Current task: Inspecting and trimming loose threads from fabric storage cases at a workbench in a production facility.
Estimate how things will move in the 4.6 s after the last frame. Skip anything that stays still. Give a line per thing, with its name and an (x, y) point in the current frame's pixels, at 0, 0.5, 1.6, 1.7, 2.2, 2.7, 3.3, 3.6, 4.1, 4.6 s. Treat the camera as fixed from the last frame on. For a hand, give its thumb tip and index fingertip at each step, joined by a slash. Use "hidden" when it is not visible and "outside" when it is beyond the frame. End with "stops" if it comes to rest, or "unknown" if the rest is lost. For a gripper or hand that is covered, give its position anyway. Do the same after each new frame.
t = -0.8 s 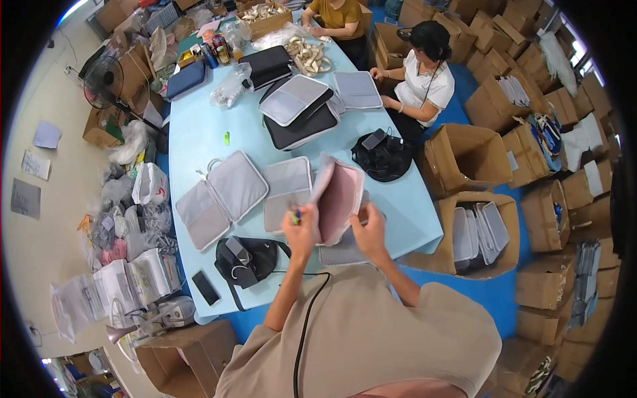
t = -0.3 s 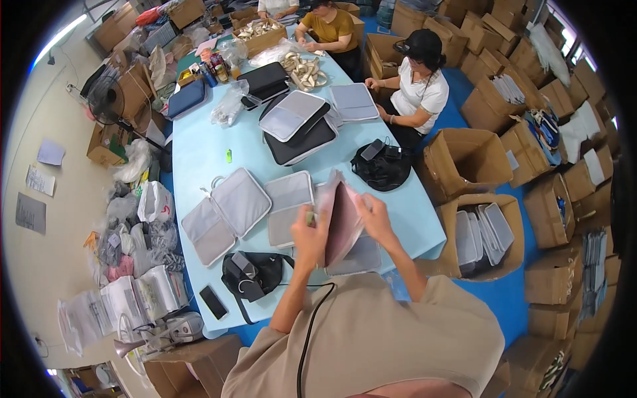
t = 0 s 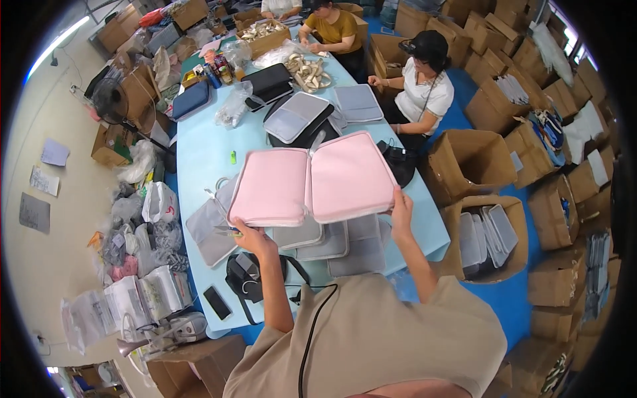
pink zip case with gray lining: (311, 183) (192, 234) hidden hidden hidden hidden hidden hidden hidden hidden
gray fabric case with mesh pockets: (297, 235) (297, 235) (297, 235) (295, 202) (303, 200) (339, 214) (342, 231) (349, 238) (360, 253) (373, 253)
small thread snips: (231, 231) (149, 261) (277, 237) (285, 250) (294, 235) (293, 250) (300, 274) (300, 276) (287, 268) (294, 272)
left hand: (236, 217)/(239, 214) (150, 245)/(156, 245) (286, 238)/(283, 239) (294, 250)/(290, 249) (299, 235)/(294, 231) (305, 249)/(303, 245) (308, 274)/(304, 274) (306, 275)/(305, 272) (303, 268)/(301, 264) (312, 278)/(305, 272)
right hand: (397, 187)/(385, 190) (353, 237)/(354, 248) (370, 240)/(374, 241) (367, 237)/(370, 238) (350, 234)/(353, 234) (384, 205)/(386, 205) (349, 217)/(357, 196) (358, 226)/(359, 219) (368, 276)/(369, 274) (385, 279)/(387, 272)

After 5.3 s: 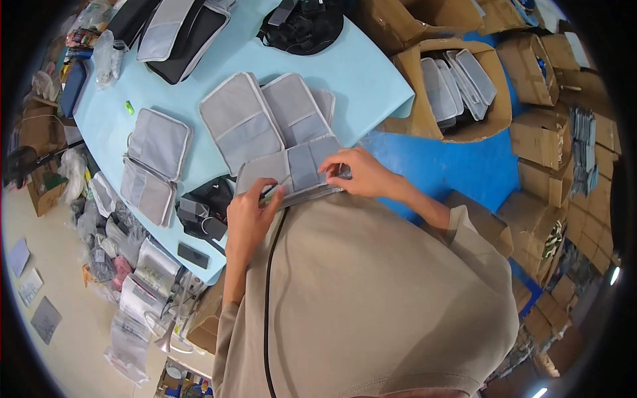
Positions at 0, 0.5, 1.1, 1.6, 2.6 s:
small thread snips: (272, 192) (285, 200) (285, 200) (245, 200) (219, 214)
left hand: (283, 190)/(273, 184) (295, 200)/(284, 194) (293, 198)/(286, 194) (257, 197)/(252, 191) (223, 213)/(219, 208)
right hand: (331, 181)/(324, 174) (311, 167)/(308, 163) (300, 167)/(300, 166) (313, 173)/(312, 168) (264, 205)/(259, 201)

